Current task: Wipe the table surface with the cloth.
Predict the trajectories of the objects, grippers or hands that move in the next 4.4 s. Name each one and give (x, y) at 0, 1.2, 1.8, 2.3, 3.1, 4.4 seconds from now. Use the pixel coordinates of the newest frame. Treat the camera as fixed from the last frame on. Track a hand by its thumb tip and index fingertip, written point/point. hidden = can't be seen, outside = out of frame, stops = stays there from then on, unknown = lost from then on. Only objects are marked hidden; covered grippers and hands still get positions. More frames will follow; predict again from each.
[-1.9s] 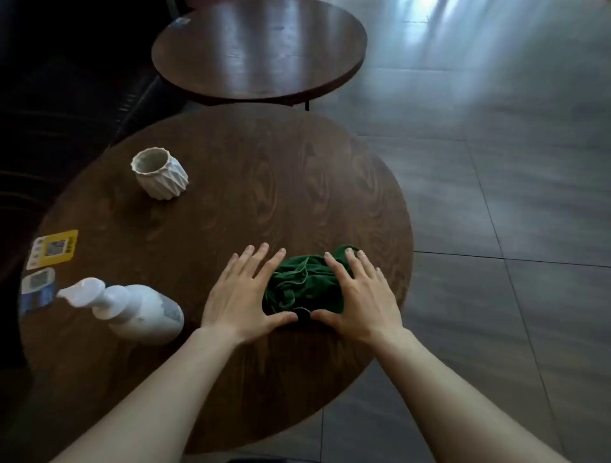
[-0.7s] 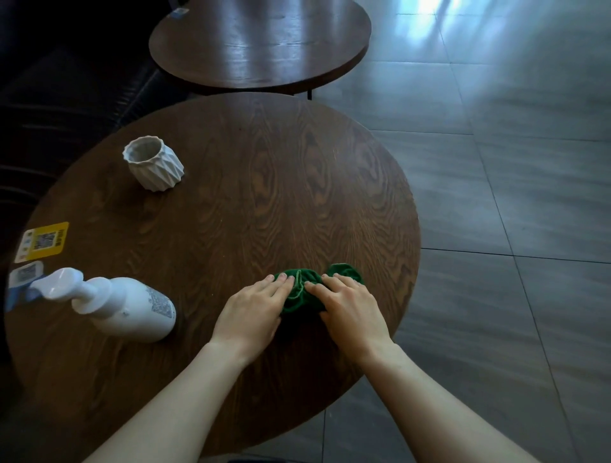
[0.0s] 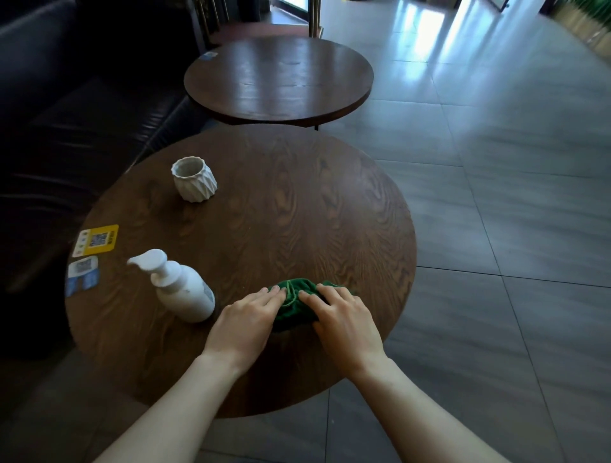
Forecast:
green cloth: (297, 302) outside hidden hidden hidden outside
left hand: (267, 318)/(285, 286) outside unknown
right hand: (316, 320)/(304, 290) outside unknown

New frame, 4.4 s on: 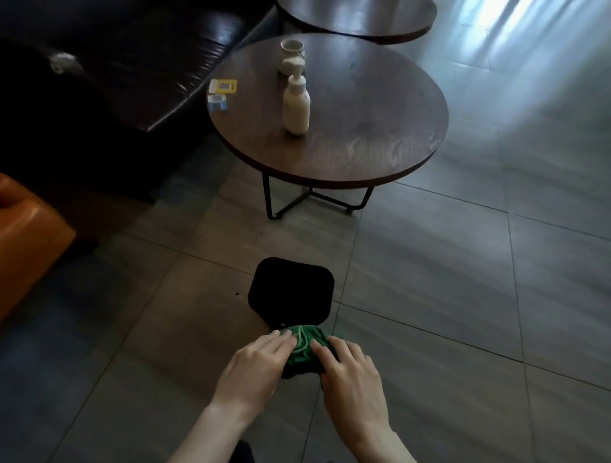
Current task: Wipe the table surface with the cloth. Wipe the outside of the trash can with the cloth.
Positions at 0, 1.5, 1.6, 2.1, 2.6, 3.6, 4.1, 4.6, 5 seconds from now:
green cloth: (304, 349) (302, 350) (302, 351) (316, 343) (319, 332) (287, 347) (301, 320) (303, 317) (293, 344)
black trash can: (291, 294) (291, 294) (291, 294) (295, 301) (289, 329) (292, 334) stops
left hand: (264, 388)/(291, 349) (278, 328)/(284, 308) (274, 325)/(278, 304) (286, 321)/(289, 317) (280, 321)/(283, 306) (266, 343)/(287, 310) (267, 340)/(286, 307) (266, 342)/(285, 305) (265, 344)/(285, 304)
right hand: (329, 400)/(317, 357) (316, 372)/(310, 350) (316, 372)/(311, 352) (329, 360)/(324, 341) (334, 346)/(328, 328) (274, 374)/(266, 363) (292, 338)/(285, 326) (295, 332)/(291, 317) (295, 366)/(283, 364)

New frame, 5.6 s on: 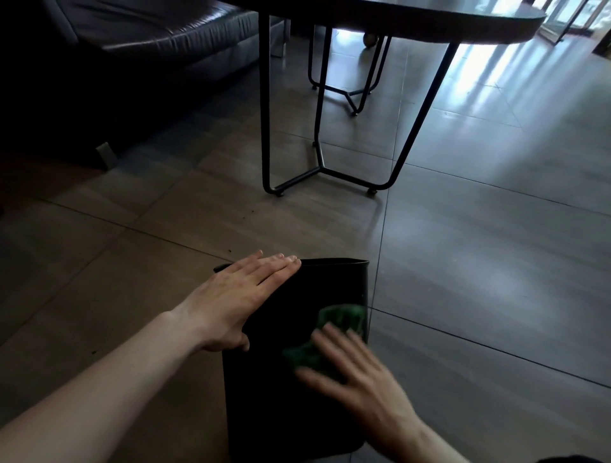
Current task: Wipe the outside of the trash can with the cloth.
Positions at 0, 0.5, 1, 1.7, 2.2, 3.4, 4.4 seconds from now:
green cloth: (329, 337) (315, 342) (321, 324) (340, 289) (347, 289) (392, 316) (364, 288)
black trash can: (296, 355) (295, 349) (300, 353) (304, 358) (304, 359) (296, 361) (332, 333)
left hand: (250, 355)/(297, 257) (256, 347)/(300, 258) (266, 340)/(309, 263) (267, 339)/(311, 262) (257, 351)/(310, 261) (222, 350)/(289, 281) (320, 335)/(341, 241)
right hand: (323, 382)/(300, 364) (300, 397)/(280, 374) (304, 377)/(289, 347) (310, 339)/(303, 306) (332, 325)/(322, 295) (405, 323)/(370, 297) (358, 279)/(352, 261)

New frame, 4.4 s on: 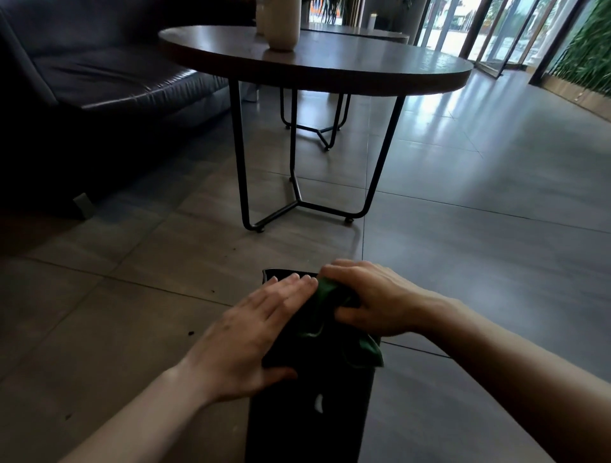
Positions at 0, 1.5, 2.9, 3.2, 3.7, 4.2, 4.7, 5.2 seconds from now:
green cloth: (339, 320) (328, 320) (305, 318) (314, 332) (307, 354) (315, 340) (356, 365) (363, 315)
black trash can: (312, 368) (299, 377) (291, 377) (292, 375) (295, 371) (294, 373) (285, 366) (282, 365)
left hand: (301, 371)/(312, 277) (279, 343)/(290, 267) (267, 337)/(276, 264) (274, 345)/(282, 267) (279, 341)/(285, 265) (279, 344)/(289, 267) (270, 350)/(283, 272) (250, 354)/(272, 284)
right hand: (332, 312)/(325, 295) (324, 351)/(308, 324) (296, 389)/(276, 374) (314, 381)/(293, 369) (308, 408)/(285, 407) (310, 392)/(290, 382) (363, 364)/(353, 350) (372, 313)/(340, 293)

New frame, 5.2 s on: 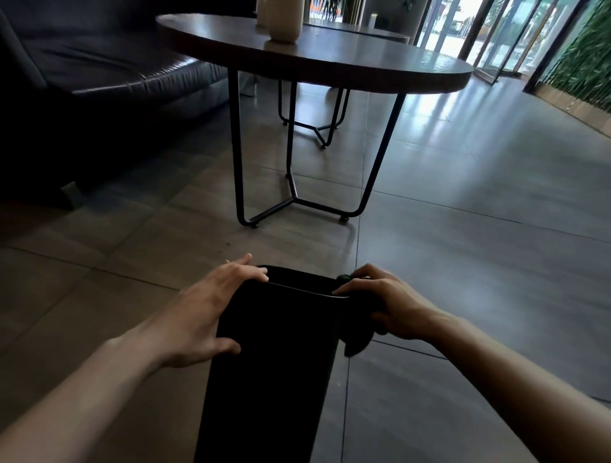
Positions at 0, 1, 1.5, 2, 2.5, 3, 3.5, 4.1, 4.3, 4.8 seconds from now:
green cloth: (358, 313) (331, 287) (329, 309) (346, 286) (338, 307) (324, 355) (311, 361) (335, 321) (347, 282) (325, 335)
black trash can: (275, 363) (303, 341) (302, 334) (298, 333) stops
left hand: (242, 351)/(268, 279) (287, 336)/(287, 270) (267, 330)/(272, 266) stops
right hand: (367, 311)/(336, 291) (341, 293)/(324, 247) (305, 352)/(300, 310) (346, 311)/(346, 266) (332, 329)/(321, 305) (320, 394)/(297, 374) (293, 413)/(279, 372) (318, 346)/(335, 301) (343, 294)/(359, 262) (311, 381)/(304, 328)

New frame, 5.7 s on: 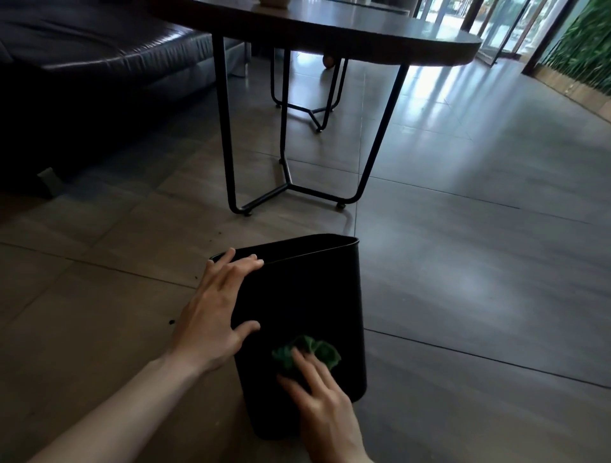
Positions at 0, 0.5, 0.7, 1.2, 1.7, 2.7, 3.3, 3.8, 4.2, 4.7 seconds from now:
green cloth: (305, 356) (411, 255) (404, 283) (378, 327) (337, 283) (301, 318) (293, 336) (306, 289) (312, 302) (301, 349)
black trash can: (296, 331) (299, 337) (290, 345) (292, 353) (280, 360) (274, 353) (273, 360) (279, 365) stops
left hand: (260, 326)/(263, 260) (256, 343)/(264, 271) (229, 342)/(239, 275) (253, 313)/(259, 255) (292, 329)/(288, 254) (256, 278)/(258, 243) (253, 280)/(257, 247) (258, 284)/(268, 251) (261, 289)/(269, 255) (263, 303)/(260, 253)
right hand: (291, 398)/(278, 387) (416, 257)/(395, 214) (399, 280)/(356, 259) (352, 301)/(327, 285) (345, 269)/(336, 214) (275, 397)/(260, 335) (272, 403)/(252, 357) (284, 332)/(272, 292) (299, 347)/(282, 308) (295, 400)/(268, 381)

